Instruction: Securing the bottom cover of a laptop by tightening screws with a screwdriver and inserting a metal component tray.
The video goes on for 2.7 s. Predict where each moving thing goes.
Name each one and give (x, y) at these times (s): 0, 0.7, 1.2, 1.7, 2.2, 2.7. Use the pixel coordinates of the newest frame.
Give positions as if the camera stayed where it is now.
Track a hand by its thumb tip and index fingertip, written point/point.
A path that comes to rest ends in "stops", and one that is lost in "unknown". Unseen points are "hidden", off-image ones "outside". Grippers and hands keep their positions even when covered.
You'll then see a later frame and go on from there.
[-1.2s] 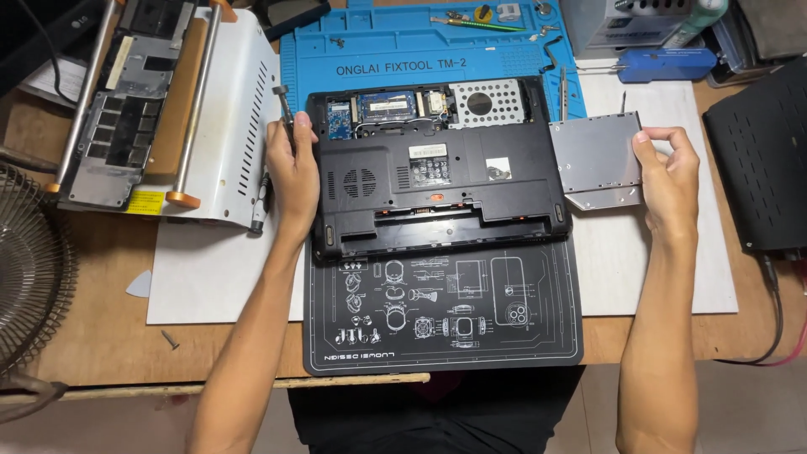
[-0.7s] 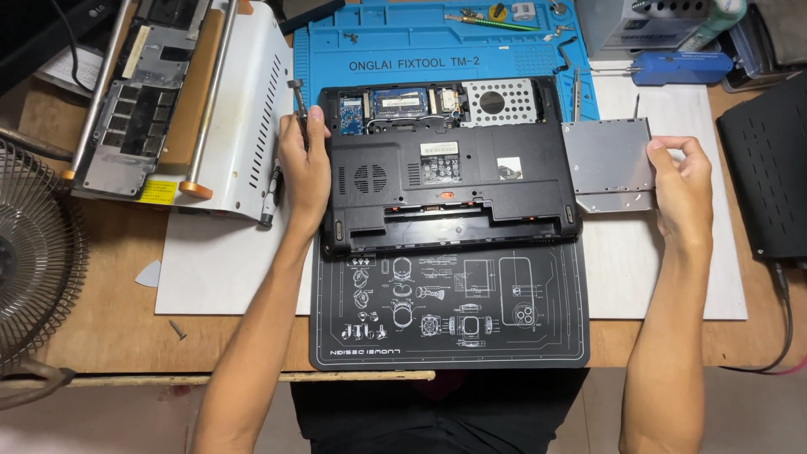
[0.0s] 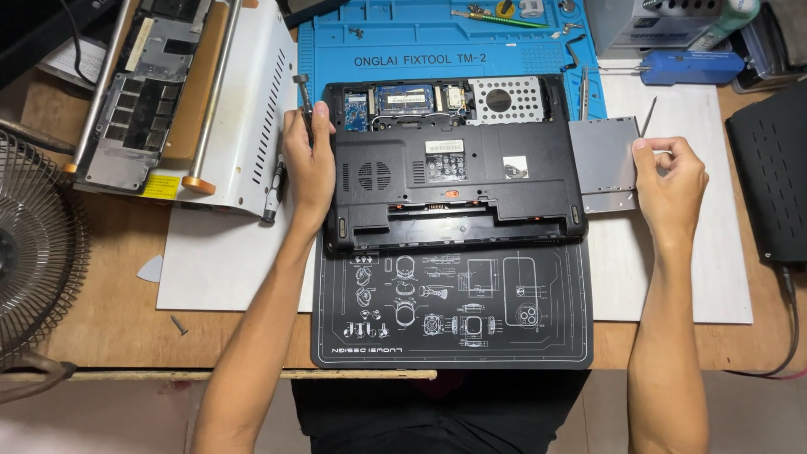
silver metal optical drive tray: (607, 163) (604, 164) (583, 167) (584, 165) hidden hidden
right hand: (642, 143)/(642, 154) (645, 145)/(643, 144) (596, 151)/(599, 153) (602, 146)/(606, 174) (591, 149)/(588, 185) (580, 150)/(587, 184)

